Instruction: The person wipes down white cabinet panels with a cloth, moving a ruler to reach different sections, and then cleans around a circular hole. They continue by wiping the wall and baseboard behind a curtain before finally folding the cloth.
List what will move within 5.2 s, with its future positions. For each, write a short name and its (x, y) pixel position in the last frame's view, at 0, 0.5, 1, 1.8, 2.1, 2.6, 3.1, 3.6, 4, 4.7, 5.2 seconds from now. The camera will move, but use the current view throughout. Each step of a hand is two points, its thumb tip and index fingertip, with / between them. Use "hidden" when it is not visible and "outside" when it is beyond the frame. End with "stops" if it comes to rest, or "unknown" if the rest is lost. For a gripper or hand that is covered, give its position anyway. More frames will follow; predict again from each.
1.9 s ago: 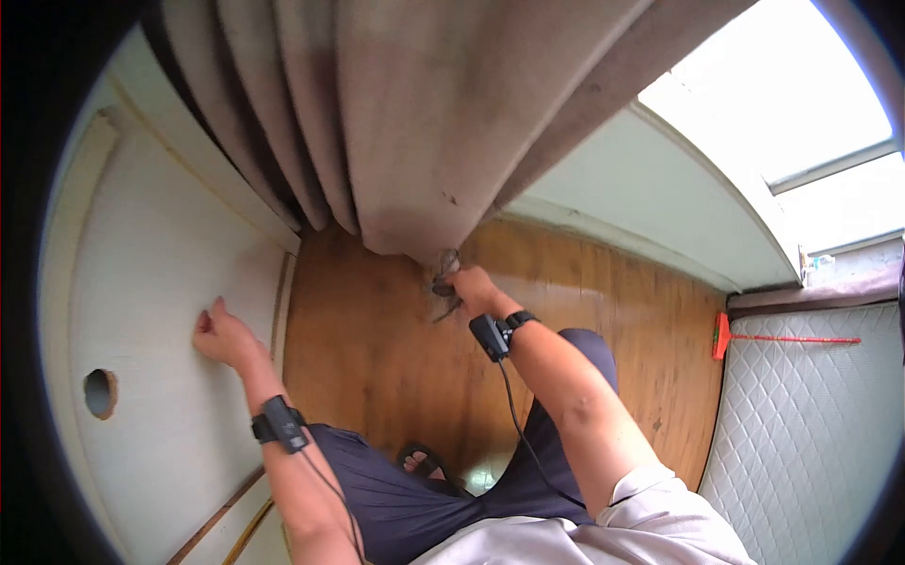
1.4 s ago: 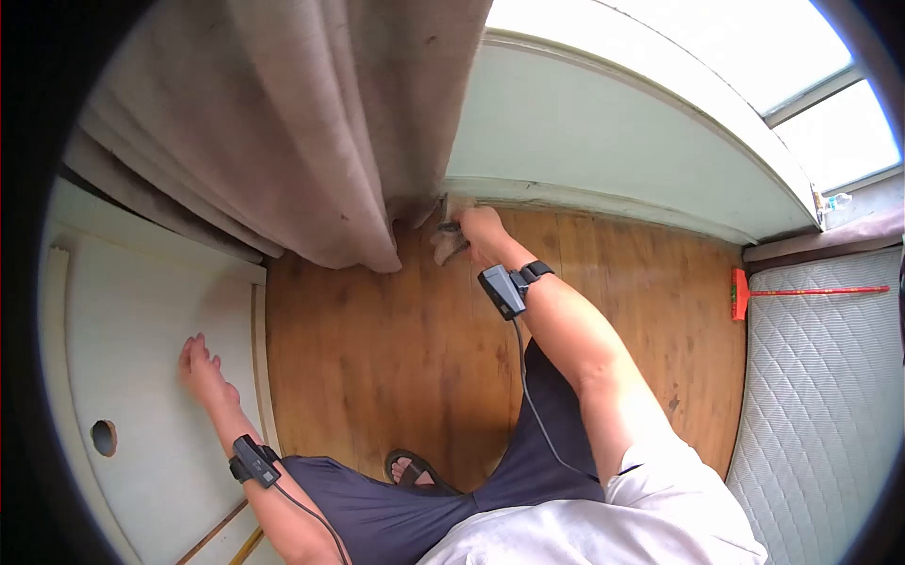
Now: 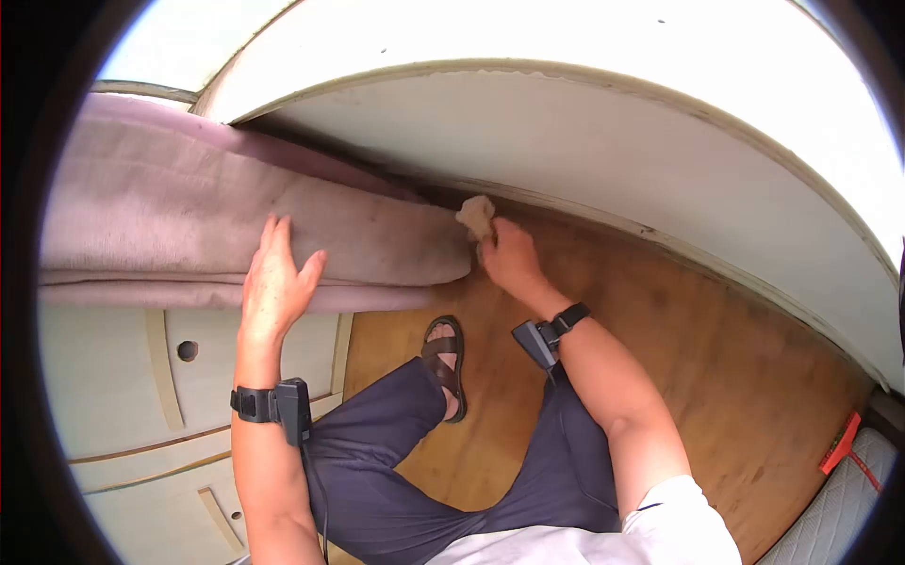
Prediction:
gray-brown cleaning cloth: (477, 218) (488, 221) (504, 241) (552, 219) (556, 214) (610, 227) (678, 254) (629, 228) (528, 204) (486, 198) (568, 224)
mauve curtain: (219, 212) (213, 219) (237, 185) stops
left hand: (320, 256)/(287, 216) (351, 282)/(319, 241) (412, 359)/(386, 295) (445, 385)/(437, 318) (435, 366)/(432, 303) (451, 363)/(453, 301) (453, 357)/(460, 297) (414, 383)/(413, 317) (379, 376)/(373, 315) (397, 381)/(394, 323) (410, 377)/(411, 320)
right hand: (486, 237)/(492, 233) (493, 217)/(490, 214) (505, 233)/(502, 231) (558, 213)/(559, 208) (569, 202)/(570, 201) (619, 217)/(625, 217) (698, 247)/(693, 249) (652, 223)/(642, 225) (542, 192)/(532, 199) (488, 189)/(490, 197) (575, 206)/(578, 209)

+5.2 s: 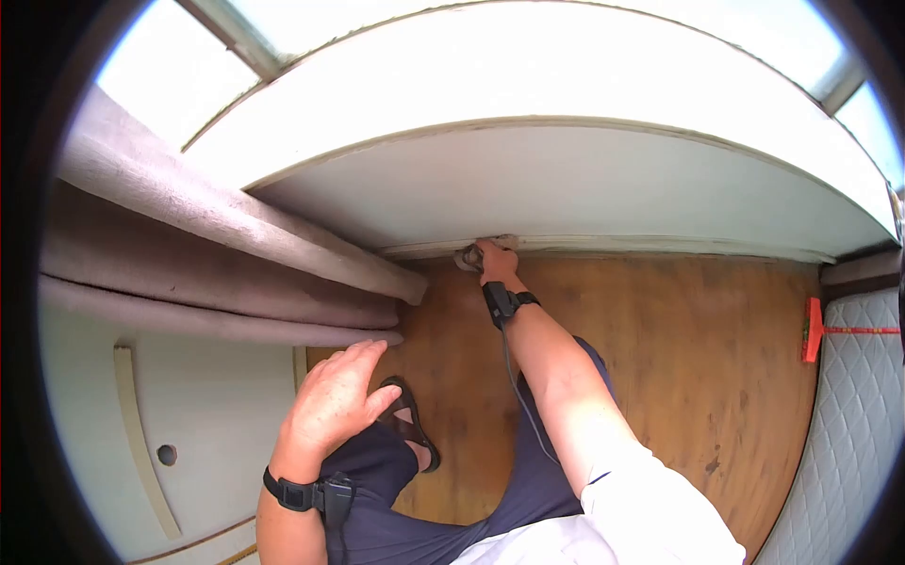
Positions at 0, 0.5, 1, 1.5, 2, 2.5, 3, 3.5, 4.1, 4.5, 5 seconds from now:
gray-brown cleaning cloth: (477, 253) (578, 250) (638, 245) (581, 250) (670, 237) (664, 238) (575, 244) (672, 242) (504, 246) (592, 248) (496, 250)
left hand: (392, 391)/(378, 343) (416, 372)/(405, 324) (396, 374)/(383, 329) (401, 373)/(389, 329) (404, 375)/(391, 332) (406, 373)/(393, 330) (398, 378)/(382, 336) (378, 387)/(363, 346) (379, 393)/(362, 345) (355, 393)/(338, 345) (346, 396)/(329, 348)
right hand: (478, 236)/(481, 239) (582, 235)/(578, 235) (637, 233)/(630, 239) (584, 263)/(588, 258) (659, 234)/(662, 239) (659, 240)/(669, 238) (582, 239)/(580, 240) (677, 232)/(671, 236) (510, 231)/(506, 233) (599, 232)/(597, 230) (514, 233)/(510, 228)

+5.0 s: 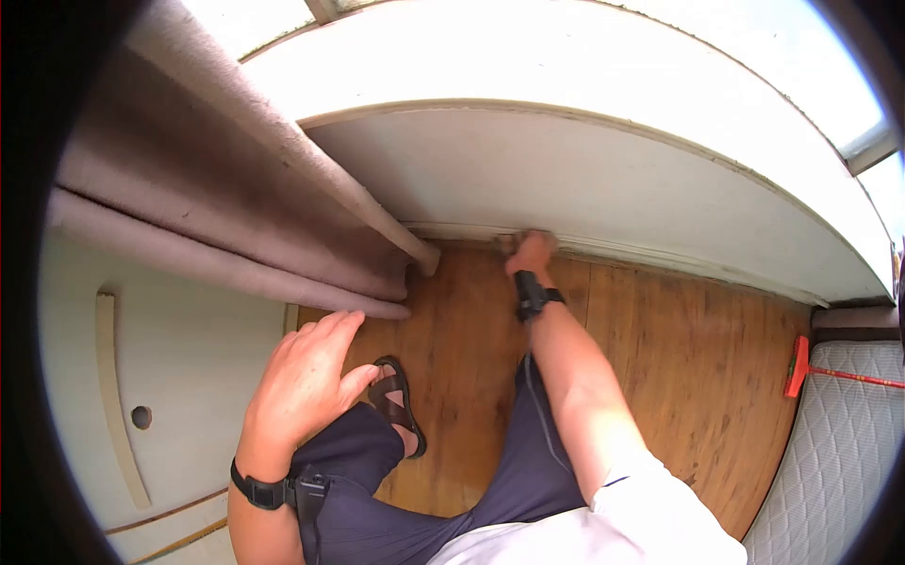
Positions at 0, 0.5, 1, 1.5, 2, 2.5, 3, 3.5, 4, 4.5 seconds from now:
gray-brown cleaning cloth: (516, 243) (469, 237) (663, 262) (730, 297) (768, 287) (826, 256) (766, 268) (821, 255) (860, 281) (811, 256)
left hand: (368, 371)/(355, 316) (404, 369)/(394, 317) (537, 334)/(542, 283) (793, 243)/(822, 211) (827, 217)/(829, 208) unknown
right hand: (537, 228)/(533, 224) (475, 224)/(472, 224) (667, 252)/(664, 250) (745, 291)/(741, 290) (781, 292)/(779, 277) (820, 247)/(823, 243) (766, 266)/(764, 264) (817, 251)/(822, 242) (866, 269)/(857, 262) (811, 250)/(819, 242)

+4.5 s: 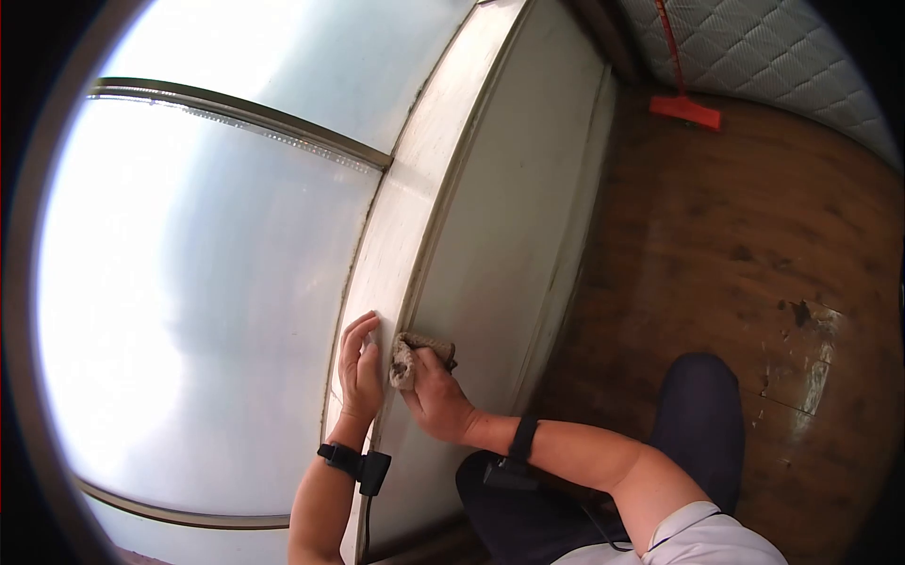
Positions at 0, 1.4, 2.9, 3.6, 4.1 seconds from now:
gray-brown cleaning cloth: (416, 357) (533, 327) (564, 260) (564, 253) (552, 303)
right hand: (403, 373)/(400, 353) (538, 322)/(531, 320) (559, 266)/(563, 267) (558, 259)/(564, 263) (545, 310)/(550, 309)

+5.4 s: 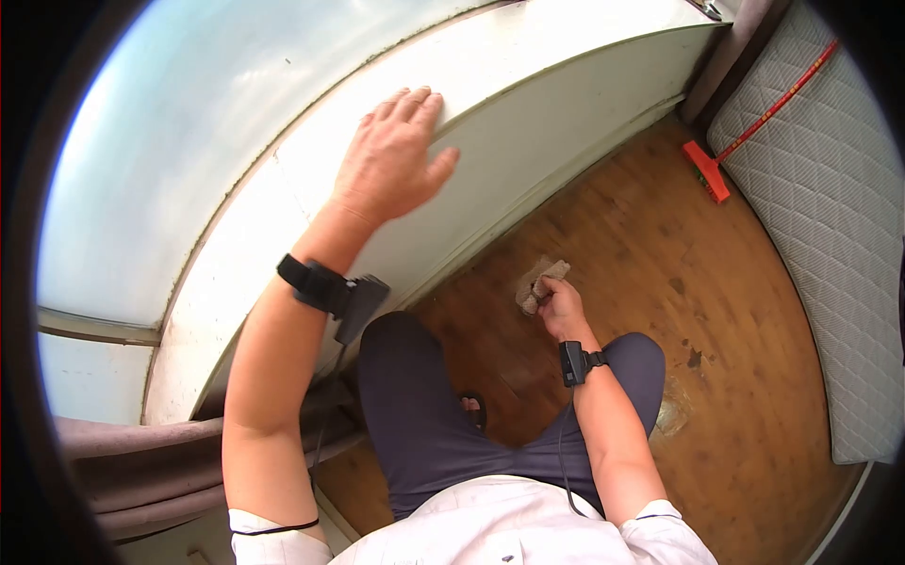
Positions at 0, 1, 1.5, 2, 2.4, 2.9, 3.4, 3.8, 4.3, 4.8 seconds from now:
gray-brown cleaning cloth: (539, 282) (539, 252) (559, 198) (556, 176) (568, 170) (553, 182) (556, 182) (595, 150) (571, 168) (529, 202)
left hand: (444, 148)/(434, 95) (465, 176)/(452, 120) (468, 163)/(458, 123) (470, 155)/(446, 114) (482, 155)/(471, 106) (487, 155)/(472, 106) (634, 202)/(638, 173) (621, 211)/(617, 174) (609, 202)/(607, 165) (610, 201)/(608, 162)
right hand: (541, 277)/(540, 274) (550, 245)/(538, 240) (562, 195)/(556, 193) (538, 187)/(545, 181) (552, 181)/(557, 177) (537, 188)/(543, 184) (552, 181)/(559, 183) (585, 152)/(583, 159) (560, 167)/(561, 171) (518, 202)/(521, 203)

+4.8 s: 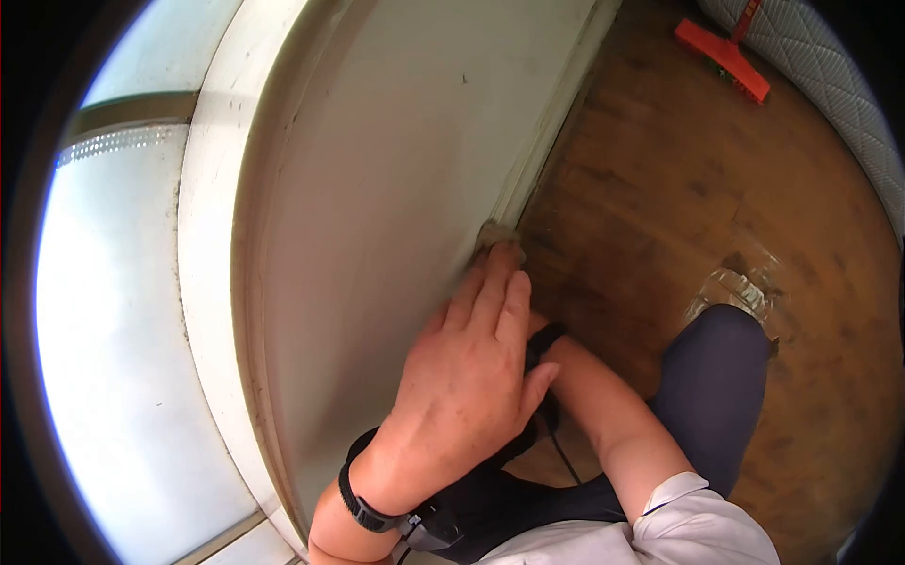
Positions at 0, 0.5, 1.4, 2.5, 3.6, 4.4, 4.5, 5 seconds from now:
gray-brown cleaning cloth: (496, 237) (524, 191) (558, 105) (541, 134) (549, 217) (652, 134) (680, 103) (613, 70)
left hand: (543, 366)/(520, 278) (579, 306)/(559, 222) (543, 325)/(523, 245) (504, 336)/(472, 269) (515, 277)/(484, 233) (797, 236)/(799, 165) (822, 181)/(821, 113) (749, 62)/(731, 25)
right hand: (482, 248)/(488, 241) (501, 219)/(515, 193) (533, 131)/(553, 103) (525, 151)/(529, 151) (550, 223)/(544, 229) (645, 156)/(635, 157) (687, 129)/(660, 121) (609, 74)/(606, 71)

